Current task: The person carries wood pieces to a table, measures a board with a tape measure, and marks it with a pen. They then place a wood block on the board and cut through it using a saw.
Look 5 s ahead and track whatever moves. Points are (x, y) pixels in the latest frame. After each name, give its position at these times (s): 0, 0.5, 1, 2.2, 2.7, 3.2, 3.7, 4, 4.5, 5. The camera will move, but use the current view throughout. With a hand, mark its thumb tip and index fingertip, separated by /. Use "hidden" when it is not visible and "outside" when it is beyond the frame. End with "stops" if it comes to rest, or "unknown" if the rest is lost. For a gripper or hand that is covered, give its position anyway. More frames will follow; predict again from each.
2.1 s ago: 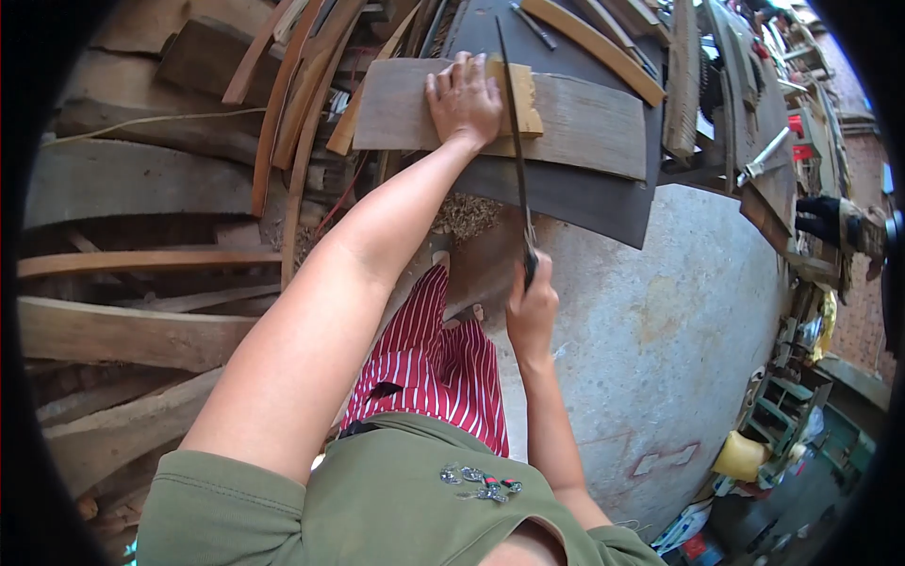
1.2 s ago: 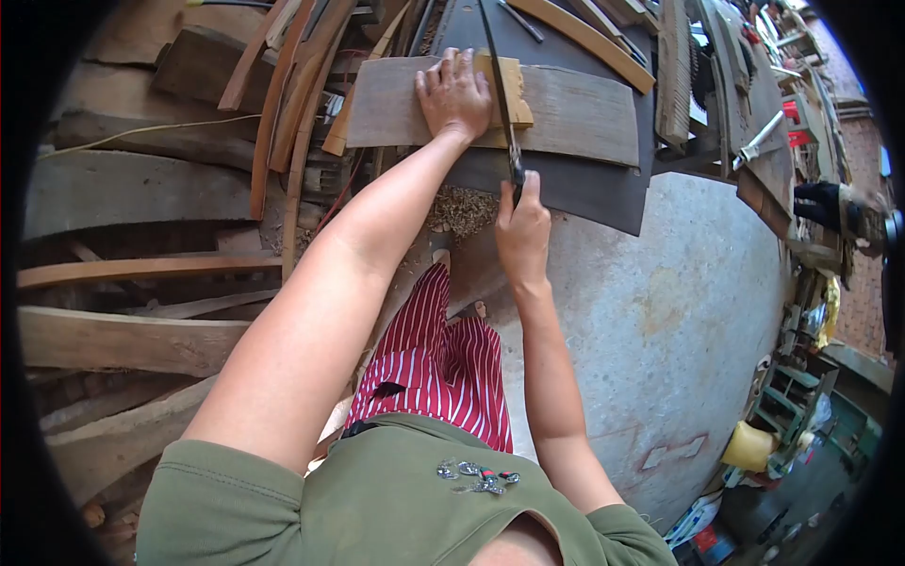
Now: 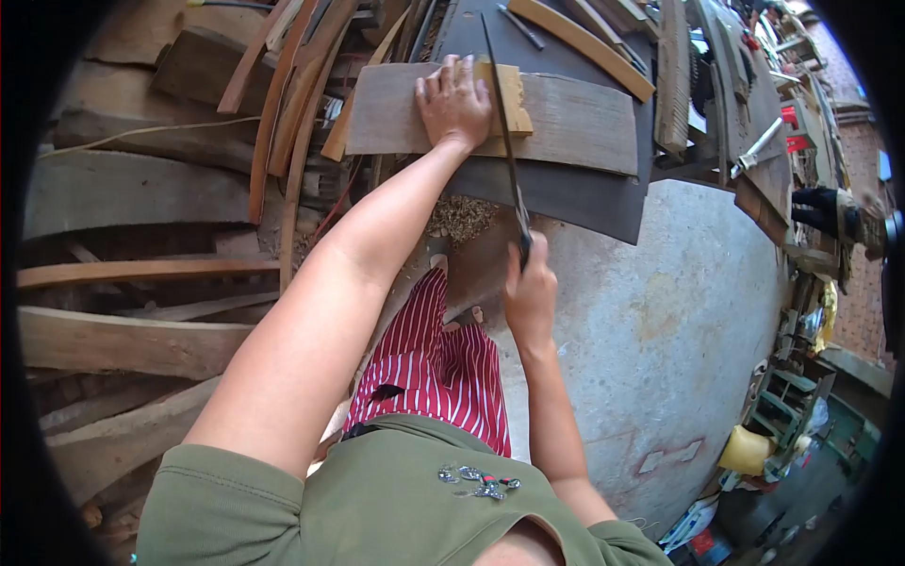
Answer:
hand saw with black handle: (509, 150) (508, 139) (505, 116) (518, 192) (515, 189) (512, 180) (510, 156) (501, 117) (501, 134) (504, 141)
right hand: (515, 245)/(525, 236) (515, 235)/(524, 229) (511, 217)/(521, 210) (518, 274)/(529, 264) (515, 275)/(524, 263) (513, 271)/(522, 259) (513, 253)/(523, 242) (507, 219)/(516, 213) (507, 229)/(517, 220) (508, 238)/(519, 226)

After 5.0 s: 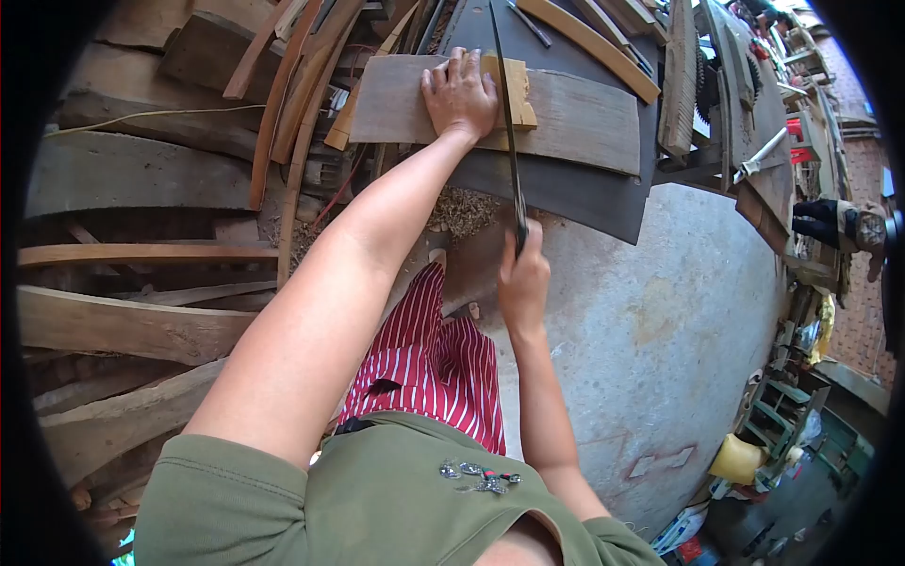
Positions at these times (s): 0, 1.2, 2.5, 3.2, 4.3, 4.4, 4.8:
hand saw with black handle: (511, 136) (507, 100) (519, 187) (514, 110) (509, 93) (511, 113) (507, 94)
right hand: (511, 234)/(523, 223) (510, 206)/(521, 195) (517, 275)/(527, 264) (515, 213)/(525, 207) (511, 202)/(520, 197) (512, 221)/(521, 214) (509, 193)/(520, 187)

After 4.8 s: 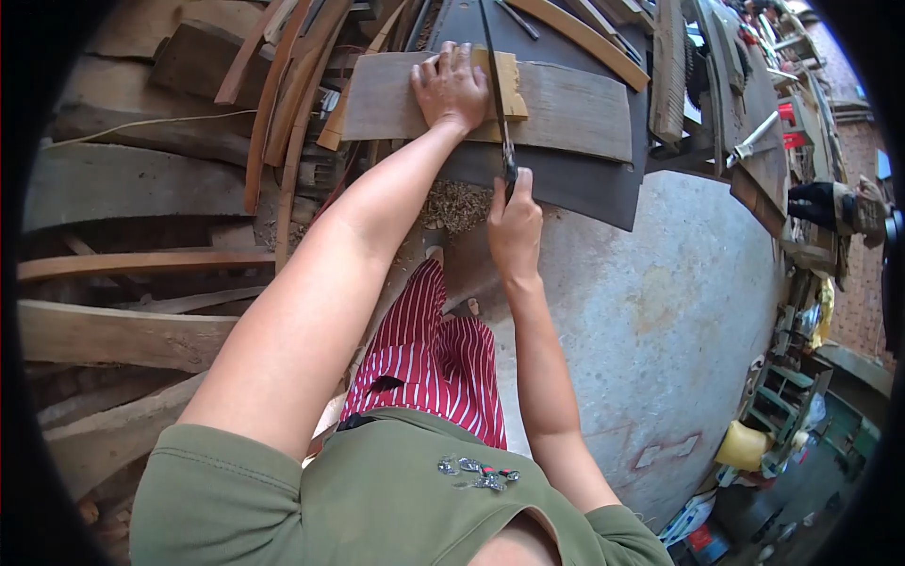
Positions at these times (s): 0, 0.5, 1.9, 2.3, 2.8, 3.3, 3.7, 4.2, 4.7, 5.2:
hand saw with black handle: (496, 86) (497, 85) (509, 178) (507, 148) (506, 126) (502, 98) (498, 94) (500, 99) (498, 103) (503, 135)
right hand: (502, 184)/(513, 178) (503, 190)/(513, 186) (510, 268)/(520, 255) (510, 242)/(519, 232) (508, 228)/(519, 217) (507, 202)/(518, 194) (505, 197)/(515, 188) (506, 197)/(517, 190) (507, 203)/(518, 195) (508, 227)/(519, 219)

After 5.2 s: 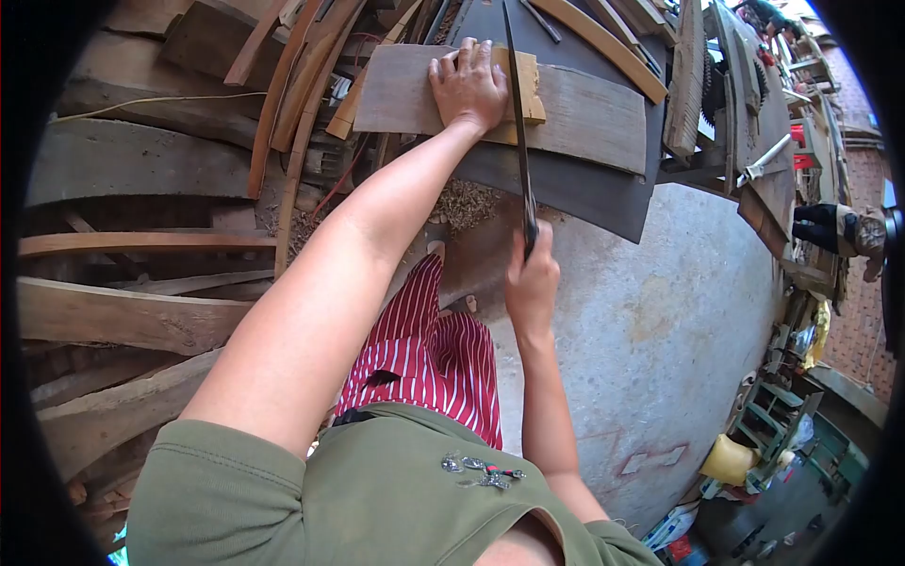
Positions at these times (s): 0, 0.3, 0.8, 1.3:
hand saw with black handle: (520, 137) (519, 106) (520, 98) (519, 88)
right hand: (518, 230)/(530, 222) (520, 205)/(531, 202) (519, 200)/(530, 197) (520, 191)/(532, 186)

